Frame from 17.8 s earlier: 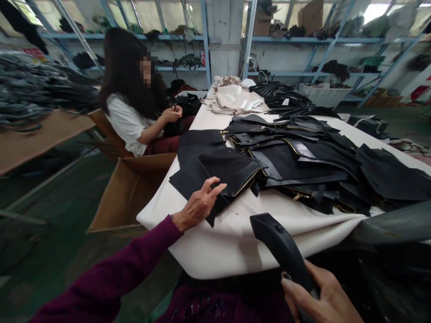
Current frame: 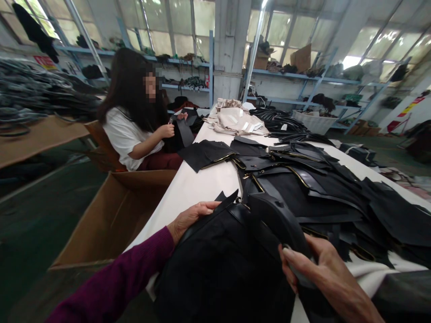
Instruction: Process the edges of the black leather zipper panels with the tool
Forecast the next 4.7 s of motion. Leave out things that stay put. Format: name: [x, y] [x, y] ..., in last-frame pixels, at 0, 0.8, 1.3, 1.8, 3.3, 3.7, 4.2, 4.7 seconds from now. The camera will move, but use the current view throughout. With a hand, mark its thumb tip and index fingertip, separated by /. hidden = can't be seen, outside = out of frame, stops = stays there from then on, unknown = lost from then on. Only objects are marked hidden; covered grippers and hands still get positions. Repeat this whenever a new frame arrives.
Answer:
black curved handheld tool: [279, 226] hidden hidden [310, 301] [292, 244] [273, 245] [356, 279] outside
black leather zipper panel: [222, 269] [184, 167] [210, 228] [207, 235] [210, 235] [209, 236] [194, 162] [212, 233]
left hand: [216, 216]/[230, 205] [211, 122]/[228, 123] [238, 264]/[240, 261] [232, 221]/[230, 228] [235, 219]/[231, 227] [237, 224]/[237, 231] [233, 150]/[234, 150] [233, 283]/[246, 271]

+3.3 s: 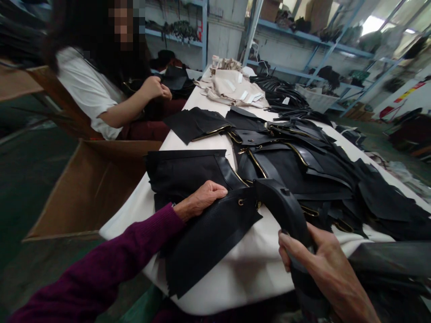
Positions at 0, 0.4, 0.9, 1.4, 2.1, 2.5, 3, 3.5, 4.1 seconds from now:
black curved handheld tool: [291, 223] [271, 223] [360, 259] [334, 298] [306, 264] [261, 241] hidden hidden [285, 220]
black leather zipper panel: [201, 211] [201, 212] [179, 122] [204, 209] [197, 206] [195, 207] [203, 217] [209, 225] [213, 246]
left hand: [229, 195]/[224, 202] [232, 200]/[231, 207] [235, 107]/[235, 110] [224, 254]/[237, 243] [225, 250]/[234, 239] [223, 252]/[235, 239] [214, 176]/[216, 172] [226, 173]/[222, 179] [224, 189]/[231, 190]
right hand: [277, 232]/[288, 252] [258, 224]/[267, 239] [353, 289]/outside outside [298, 294]/[309, 318] [259, 267]/[263, 274] unknown

